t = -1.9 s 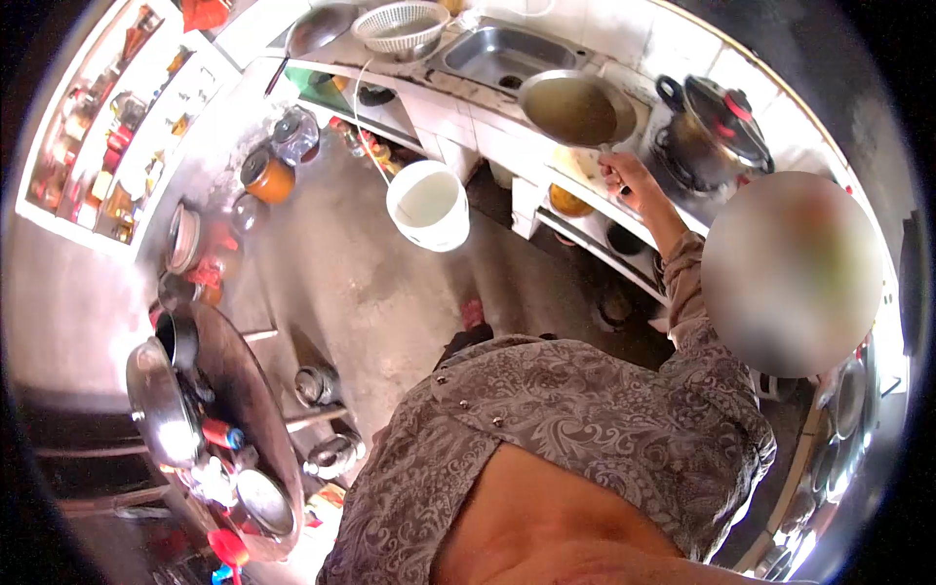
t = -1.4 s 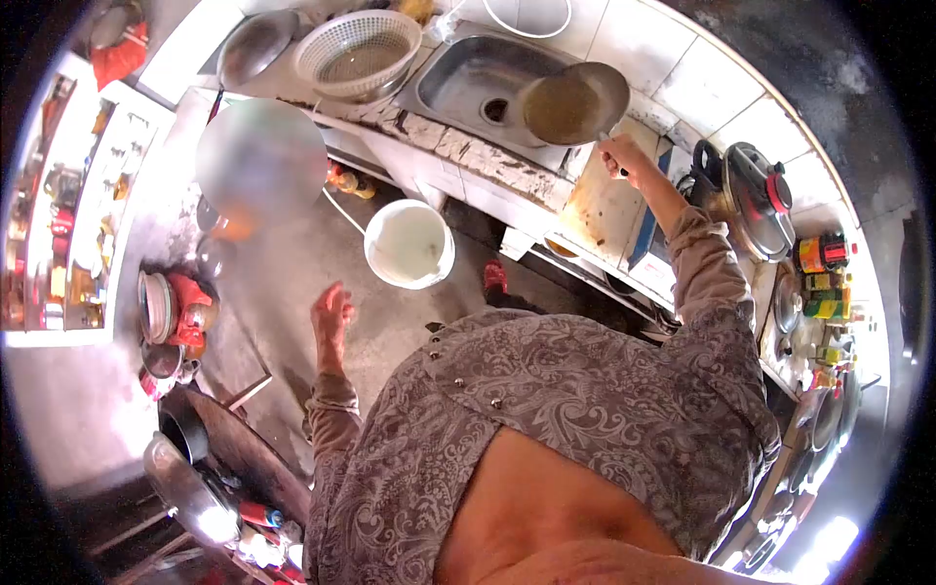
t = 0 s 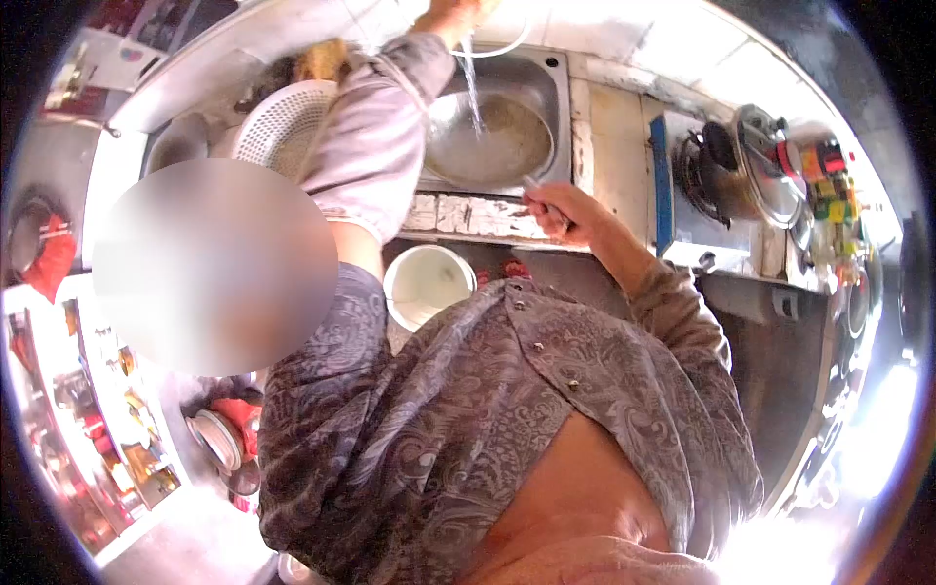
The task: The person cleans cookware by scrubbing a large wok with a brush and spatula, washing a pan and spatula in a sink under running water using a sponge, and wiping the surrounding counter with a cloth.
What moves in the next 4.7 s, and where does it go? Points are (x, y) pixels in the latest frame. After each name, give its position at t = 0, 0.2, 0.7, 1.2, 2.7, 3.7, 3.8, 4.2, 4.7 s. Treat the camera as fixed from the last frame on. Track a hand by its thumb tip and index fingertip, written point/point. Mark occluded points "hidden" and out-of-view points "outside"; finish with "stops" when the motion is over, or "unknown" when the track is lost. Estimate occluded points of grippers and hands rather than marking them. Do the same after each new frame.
small metal pan with handle: (490, 140) (476, 158) (490, 124) (482, 133) (467, 128) (497, 131) (498, 129) (540, 98) (502, 128)
yellow-brown sponge: (323, 61) (323, 61) (323, 61) (329, 62) (508, 127) (496, 116) (488, 96) (433, 112) (433, 112)
left hand: outside outside (301, 52)/(303, 45) (323, 58)/(317, 53) (497, 142)/(503, 129) (464, 92)/(480, 83) (469, 87)/(468, 74) (394, 48)/(387, 43) outside
right hand: (533, 192)/(535, 204) (522, 201)/(517, 210) (536, 185)/(545, 192) (539, 190)/(540, 197) (512, 178)/(514, 181) (544, 175)/(550, 188) (548, 171)/(556, 187) (582, 151)/(584, 143) (535, 179)/(542, 190)

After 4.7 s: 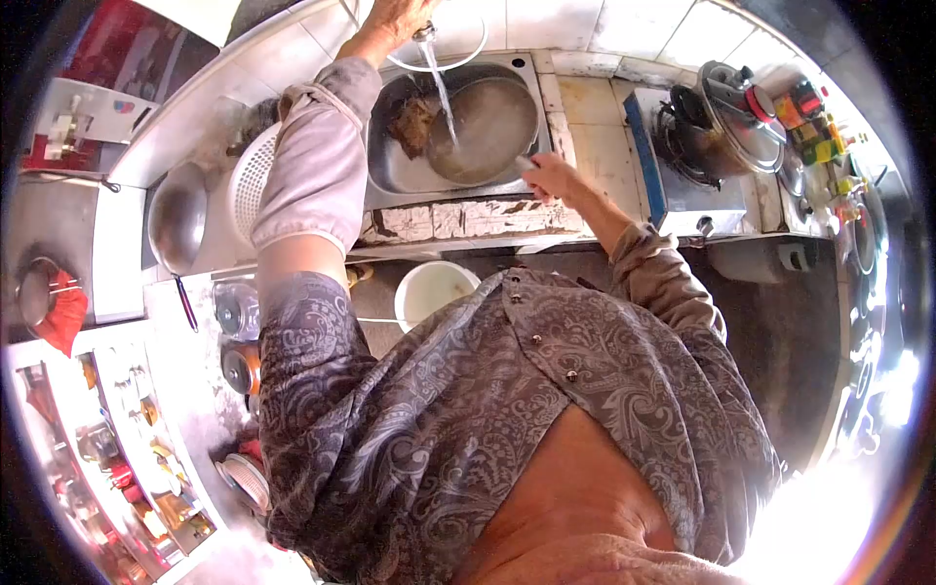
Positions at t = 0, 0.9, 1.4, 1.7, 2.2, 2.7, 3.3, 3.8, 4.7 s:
small metal pan with handle: (481, 130) (454, 134) (461, 120) (469, 121) (481, 160) (709, 331) (816, 451) (848, 464) (861, 435)
faucet lever: hidden outside outside outside outside (596, 62) hidden hidden hidden
left hand: outside outside outside outside outside (589, 103)/(566, 66) (697, 343)/(690, 341) (802, 380)/(799, 380) (880, 407)/(880, 406)
right hand: (521, 173)/(529, 182) (505, 180)/(511, 186) (507, 172)/(512, 180) (495, 180)/(503, 183) (499, 220)/(504, 222) (684, 381)/(681, 382) (790, 477)/(788, 477) (831, 480)/(828, 482) (848, 460)/(849, 459)

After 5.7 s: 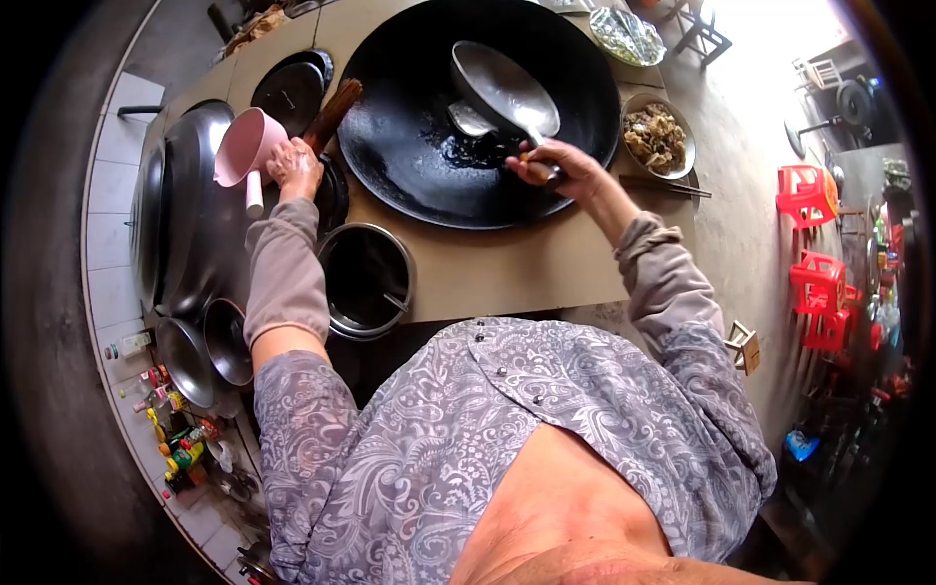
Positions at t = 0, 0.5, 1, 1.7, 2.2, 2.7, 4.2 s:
small metal pan with handle: (505, 91) (573, 40) (629, 53) (650, 57) (656, 60) (658, 79) (636, 30)
brown bamboo wok brush: (331, 117) (392, 127) (443, 133) (503, 174) (513, 144) (501, 167) (555, 138)
metal spatula with wooden handle: (502, 143) (593, 109) (619, 105) (625, 95) (623, 89) (619, 98) (614, 75)
left hand: (311, 154)/(297, 145) (389, 151)/(395, 126) (442, 130)/(436, 122) (499, 193)/(514, 160) (515, 176)/(512, 146) (513, 186)/(521, 154) (553, 167)/(545, 138)
right hand: (530, 155)/(527, 147) (631, 123)/(619, 112) (673, 130)/(658, 116) (677, 114)/(663, 103) (674, 106)/(660, 96) (666, 114)/(651, 101) (677, 104)/(663, 90)

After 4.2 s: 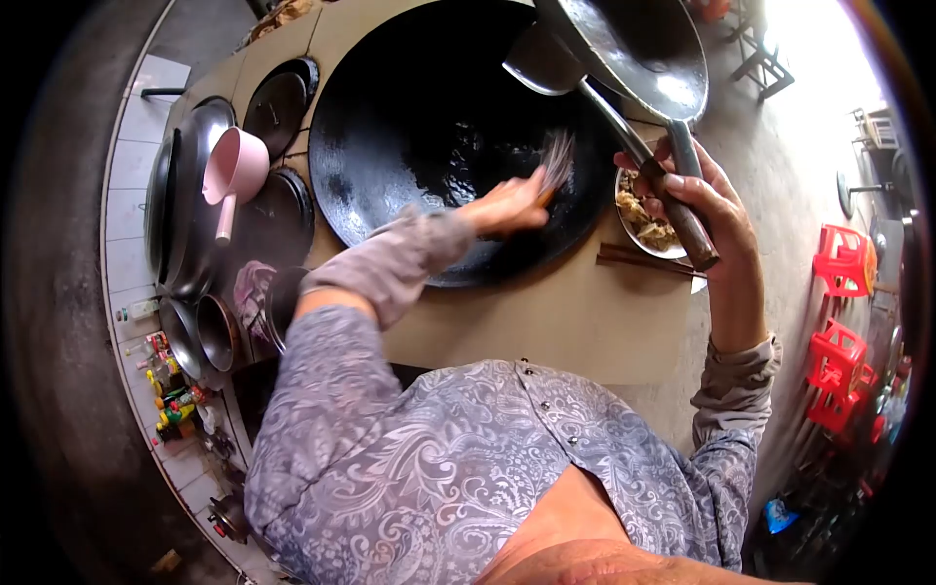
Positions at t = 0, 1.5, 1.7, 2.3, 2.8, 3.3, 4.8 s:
small metal pan with handle: (629, 51) (608, 42) (630, 56) (554, 112) (559, 132) (551, 141) (480, 175)
brown bamboo wok brush: (550, 173) (416, 164) (396, 97) (405, 177) (485, 177) (461, 172) (305, 205)
metal spatula with wooden handle: (607, 113) (587, 106) (602, 109) (538, 186) (534, 209) (530, 220) (459, 243)
left hand: (533, 212)/(533, 175) (388, 185)/(403, 160) (388, 116)/(397, 94) (397, 195)/(414, 168) (468, 179)/(475, 173) (458, 187)/(459, 185) (283, 239)/(277, 209)
right hand: (676, 179)/(662, 150) (654, 160)/(634, 134) (664, 161)/(645, 138) (586, 187)/(576, 185) (584, 204)/(574, 205) (587, 213)/(572, 210) (473, 248)/(477, 244)

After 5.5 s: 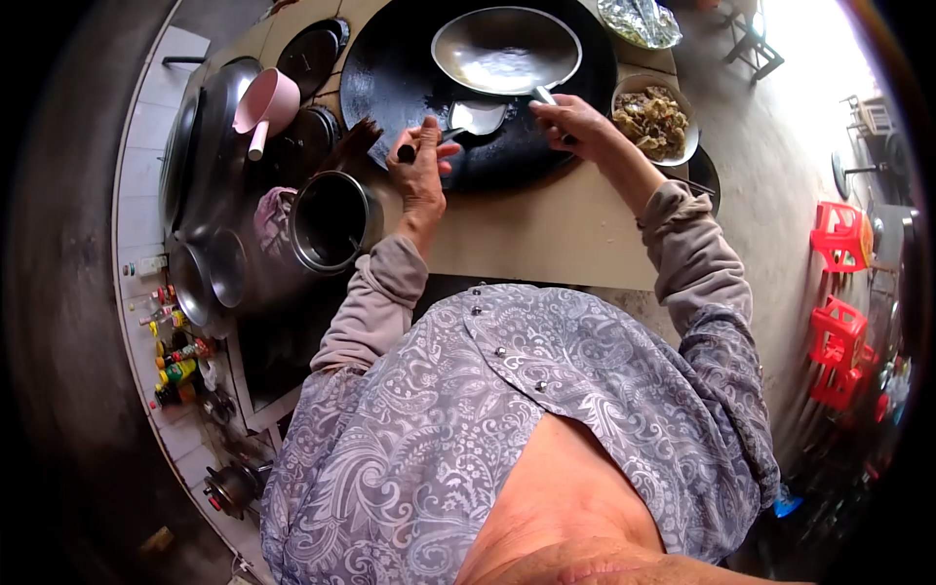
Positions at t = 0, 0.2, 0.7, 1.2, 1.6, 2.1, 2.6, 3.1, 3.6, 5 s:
small metal pan with handle: (506, 51) (531, 45) (513, 33) (489, 82) (523, 64) (537, 85) (539, 73) (550, 66) (540, 86) (546, 72)
metal spatula with wooden handle: (450, 133) (459, 99) (397, 99) (397, 109) (442, 98) (461, 64) (404, 55) (455, 104) (451, 53) (447, 48)
left hand: (431, 118)/(438, 129) (427, 91)/(439, 99) (363, 51)/(370, 68) (392, 48)/(389, 77) (426, 94)/(423, 95) (438, 95)/(437, 81) (376, 74)/(380, 71) (435, 122)/(443, 115) (424, 91)/(428, 72) (400, 84)/(413, 67)
right hand: (531, 105)/(540, 114) (561, 87)/(570, 96) (563, 70)/(565, 71) (513, 113)/(515, 123) (547, 109)/(552, 120) (557, 132)/(562, 143) (554, 118)/(561, 128) (566, 119)/(572, 129) (555, 133)/(561, 144) (558, 120)/(564, 130)

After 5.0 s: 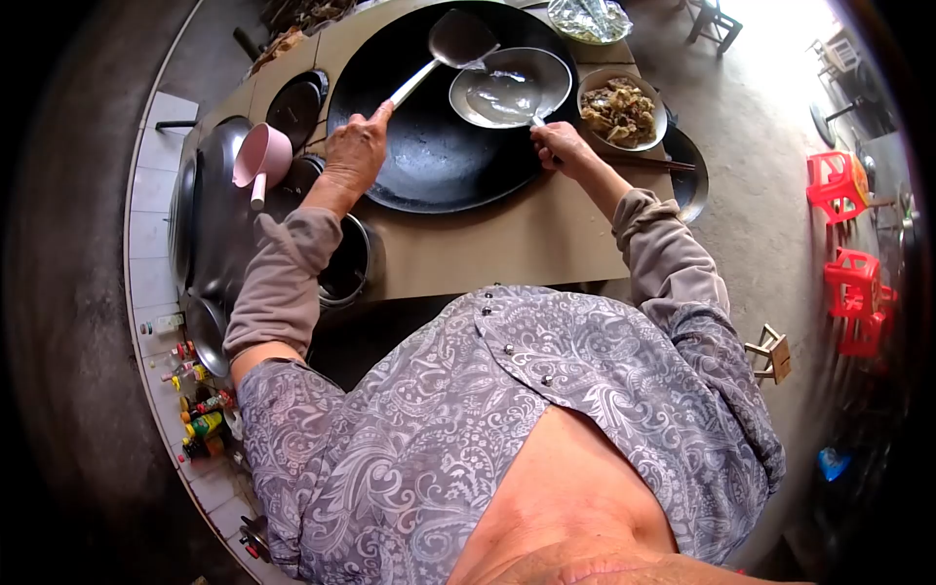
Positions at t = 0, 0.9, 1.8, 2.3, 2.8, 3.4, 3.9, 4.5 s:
small metal pan with handle: (510, 88) (515, 82) (513, 76) (514, 73) (475, 264) (380, 531) (342, 582) outside
metal spatula with wooden handle: (414, 82) (437, 65) (437, 95) (419, 58) (410, 386) (404, 566) outside outside
left hand: (377, 122)/(387, 104) (419, 97)/(419, 84) (421, 119)/(424, 113) (366, 119)/(386, 92) (374, 428)/(364, 404) outside outside outside
right hand: (531, 131)/(537, 139) (539, 129)/(545, 137) (537, 125)/(544, 132) (545, 122)/(553, 131) (563, 295)/(571, 299) (423, 526)/(431, 522) (357, 568)/(360, 565) outside

